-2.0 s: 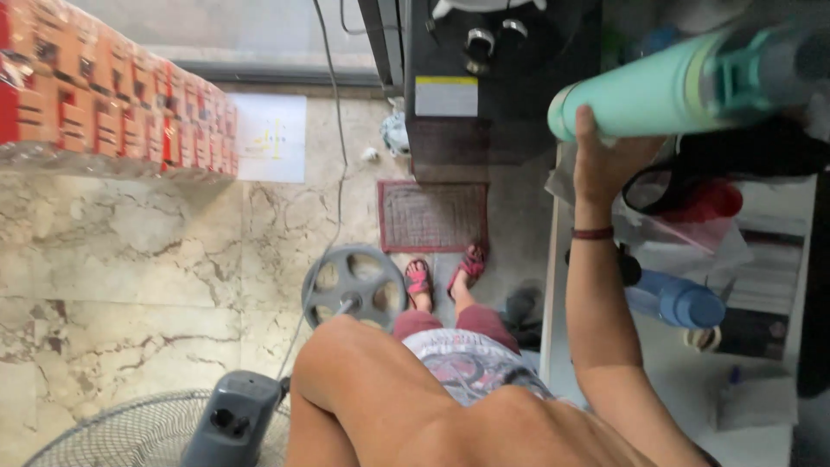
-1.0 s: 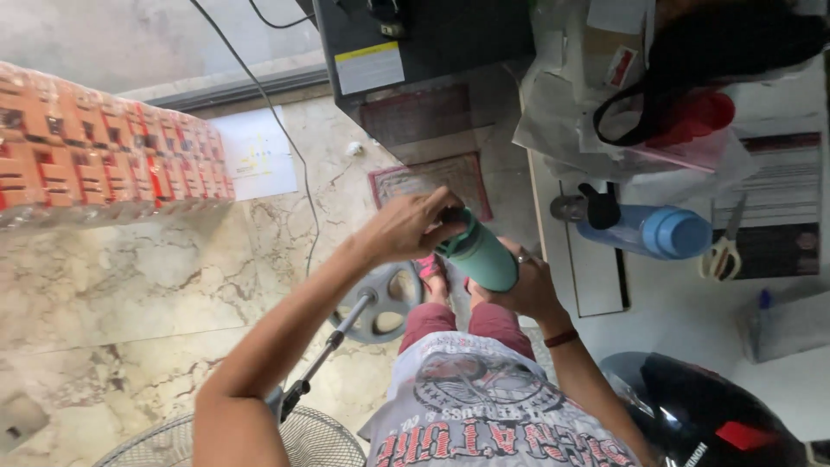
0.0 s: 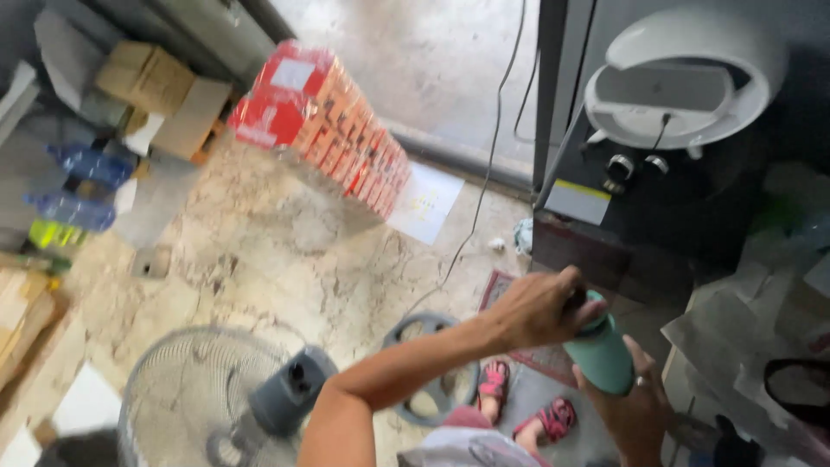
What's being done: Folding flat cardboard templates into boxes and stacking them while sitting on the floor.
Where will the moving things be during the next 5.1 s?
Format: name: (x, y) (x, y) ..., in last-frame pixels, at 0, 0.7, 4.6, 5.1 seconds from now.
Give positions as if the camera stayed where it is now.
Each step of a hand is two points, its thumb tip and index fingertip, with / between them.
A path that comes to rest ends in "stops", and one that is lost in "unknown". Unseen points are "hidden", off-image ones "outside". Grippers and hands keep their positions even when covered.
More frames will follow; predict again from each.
mint green water bottle: (598, 346) (474, 322) outside outside
left hand: (595, 309)/(571, 297) (421, 361)/(404, 323) outside outside
right hand: (580, 373)/(626, 341) (511, 328)/(519, 277) outside outside/(572, 438)

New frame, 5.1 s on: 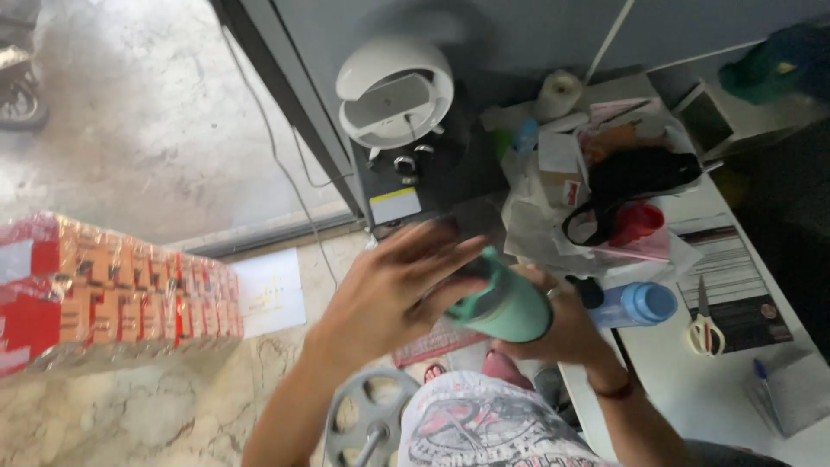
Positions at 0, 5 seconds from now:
left hand: (479, 286)/(486, 243) (563, 252)/(563, 261)

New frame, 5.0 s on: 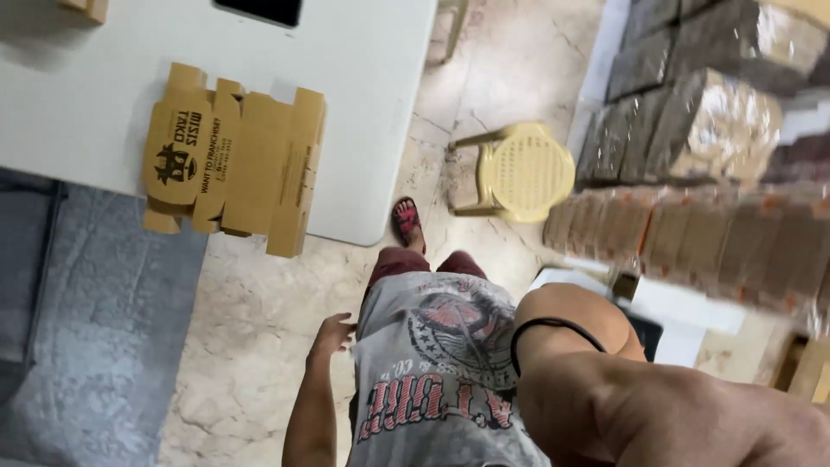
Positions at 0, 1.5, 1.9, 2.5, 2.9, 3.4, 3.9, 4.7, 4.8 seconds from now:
left hand: (362, 324)/(349, 314) (384, 300)/(375, 304) (384, 296)/(359, 304) (436, 304)/(421, 299) (454, 202)/(442, 190) (435, 62)/(395, 31) (442, 62)/(408, 37) (440, 61)/(408, 45) (441, 64)/(408, 48)

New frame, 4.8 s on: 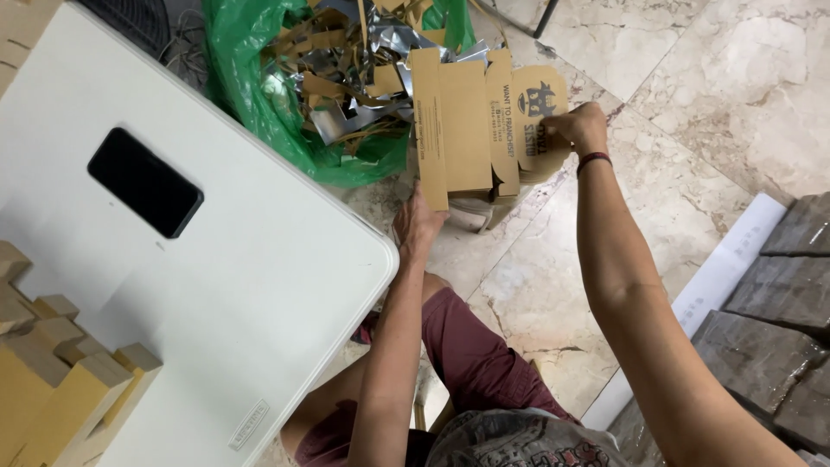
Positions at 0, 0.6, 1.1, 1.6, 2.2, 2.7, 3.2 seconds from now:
bundle of flat brown printed cardboard box templates: (480, 126) (482, 131) (481, 149) (262, 200) (133, 455) (139, 466) (75, 404)
left hand: (446, 215)/(418, 184) (444, 219)/(423, 198) (433, 253)/(409, 215) outside/(274, 461) outside (169, 465)/(158, 449) outside
right hand: (543, 127)/(560, 127) (537, 133)/(571, 119) (530, 117)/(540, 131) (367, 177)/(379, 125) outside/(22, 455) outside outside

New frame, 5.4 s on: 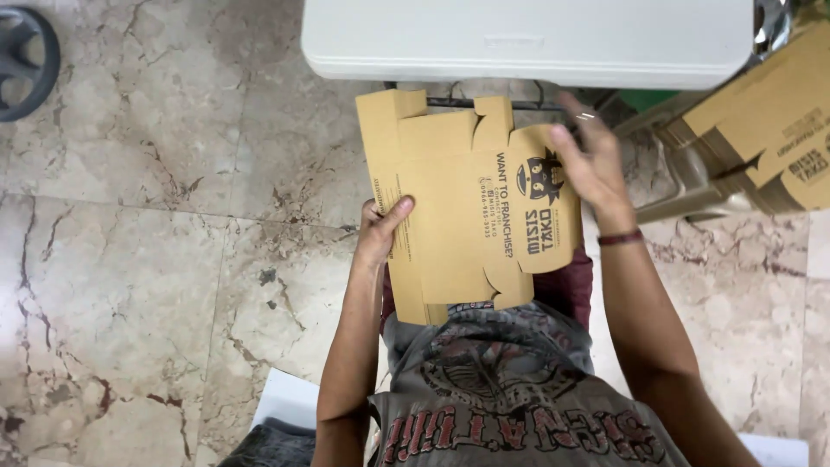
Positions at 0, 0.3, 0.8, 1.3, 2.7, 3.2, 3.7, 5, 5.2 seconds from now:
bundle of flat brown printed cardboard box templates: (464, 208) (445, 225) (440, 228) (459, 239) (476, 237) (475, 258) (471, 272) (472, 257) (471, 257)
left hand: (411, 201)/(396, 204) (387, 214)/(397, 208) (338, 185)/(303, 154) (444, 157)/(414, 198) (400, 140)/(387, 193) (365, 169)/(372, 226) (351, 181)/(369, 232) (353, 176)/(349, 228) (353, 177)/(350, 228)
right hand: (552, 134)/(562, 116) (477, 151)/(501, 177) (459, 189)/(509, 204) (452, 233)/(501, 213) (505, 180)/(511, 166) (549, 284)/(525, 255) (547, 289)/(523, 267) (532, 291)/(513, 248) (532, 289)/(515, 250)

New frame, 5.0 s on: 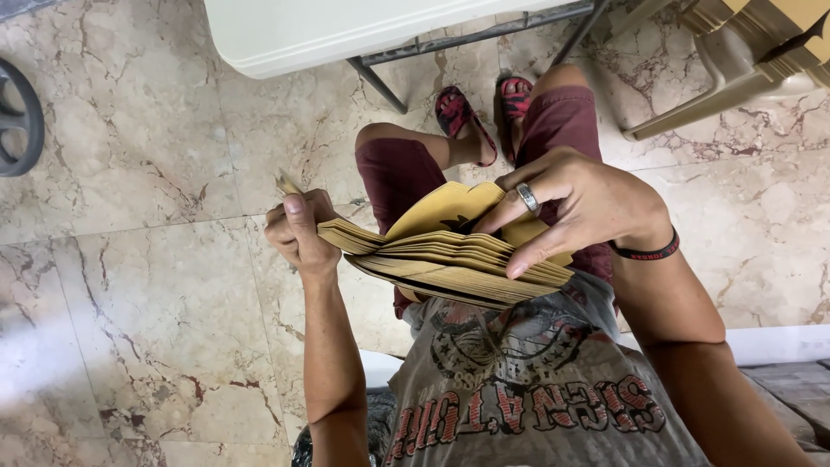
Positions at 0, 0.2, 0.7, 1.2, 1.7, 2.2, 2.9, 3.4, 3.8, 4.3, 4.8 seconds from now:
bundle of flat brown printed cardboard box templates: (447, 253) (447, 252) (449, 247) (445, 243) (445, 241) (445, 242) (439, 242) (440, 241) (440, 239) (447, 231) (444, 232)
left hand: (292, 200)/(314, 248) (294, 199)/(316, 248) (295, 193)/(315, 244) (296, 190)/(310, 239) (297, 191)/(312, 239) (296, 192)/(313, 240) (297, 189)/(310, 239) (298, 194)/(313, 242) (299, 192)/(317, 240) (311, 182)/(323, 235) (309, 190)/(325, 240)
right hand: (521, 279)/(488, 236) (521, 275)/(492, 236) (518, 264)/(497, 230) (517, 263)/(479, 229) (511, 279)/(473, 226) (511, 271)/(473, 224) (505, 296)/(464, 228) (499, 278)/(464, 226) (495, 243)/(467, 207) (487, 276)/(459, 203) (493, 273)/(455, 204)

